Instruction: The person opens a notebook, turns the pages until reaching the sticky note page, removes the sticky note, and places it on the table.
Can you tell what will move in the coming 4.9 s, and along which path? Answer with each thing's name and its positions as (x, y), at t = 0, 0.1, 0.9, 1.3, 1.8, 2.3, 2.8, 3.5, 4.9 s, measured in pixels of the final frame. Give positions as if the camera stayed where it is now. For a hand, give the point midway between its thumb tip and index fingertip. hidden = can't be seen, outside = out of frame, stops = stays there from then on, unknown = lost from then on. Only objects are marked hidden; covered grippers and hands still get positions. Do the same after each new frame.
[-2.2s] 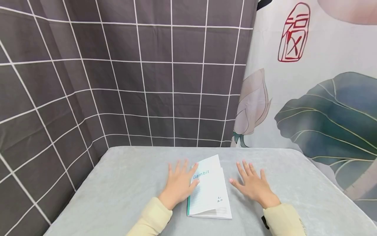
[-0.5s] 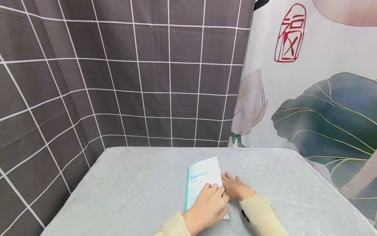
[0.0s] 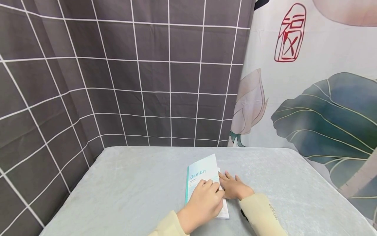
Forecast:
white notebook with teal spine: (205, 186) (205, 186) (204, 191) (199, 189) (192, 189) (188, 189) (187, 190) (188, 190) (190, 185)
left hand: (224, 199) (221, 195) (195, 175) (181, 165) (166, 165) (159, 173) (158, 178) (168, 181) (203, 201)

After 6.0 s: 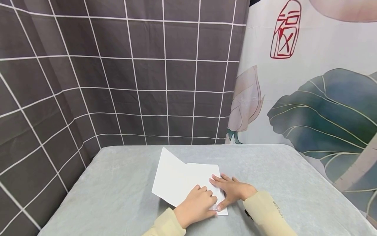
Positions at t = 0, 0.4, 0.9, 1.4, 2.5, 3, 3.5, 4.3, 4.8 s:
left hand: (218, 211) (217, 210) (213, 208) (205, 202) (169, 176) (159, 172) (154, 175) (154, 177) (151, 180)

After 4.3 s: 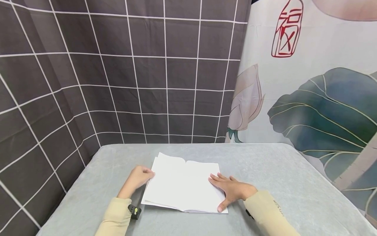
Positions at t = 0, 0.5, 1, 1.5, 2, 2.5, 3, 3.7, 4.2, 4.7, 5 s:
left hand: (154, 176) (151, 179) (151, 180) (150, 177) (156, 171) (187, 187) (205, 204) (205, 205) (204, 205) (199, 200) (193, 196)

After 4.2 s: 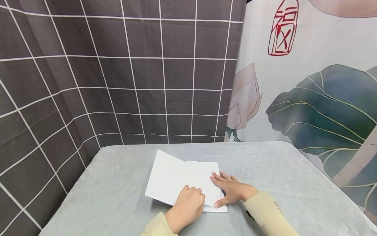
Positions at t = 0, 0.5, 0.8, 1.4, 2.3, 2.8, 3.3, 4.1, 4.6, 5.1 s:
left hand: (203, 204) (197, 199) (191, 196) (184, 173) (171, 173) (163, 175) (154, 180) (145, 193) (143, 198) (145, 198)

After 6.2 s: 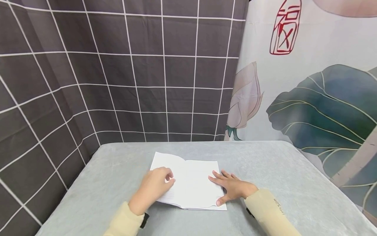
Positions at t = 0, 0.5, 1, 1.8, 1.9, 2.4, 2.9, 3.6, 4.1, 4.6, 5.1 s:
left hand: (174, 181) (199, 191) (212, 201) (214, 203) (213, 203) (212, 206) (211, 205) (193, 183) (163, 178) (154, 185) (149, 187)

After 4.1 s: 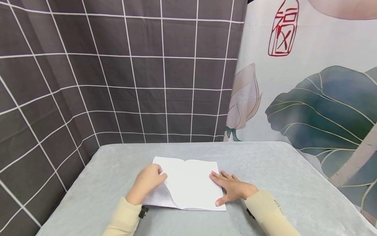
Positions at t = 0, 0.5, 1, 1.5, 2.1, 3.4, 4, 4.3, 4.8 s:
left hand: (163, 179) (153, 186) (149, 188) (146, 191) (145, 194) (146, 194) (160, 182) (179, 188) (200, 200)

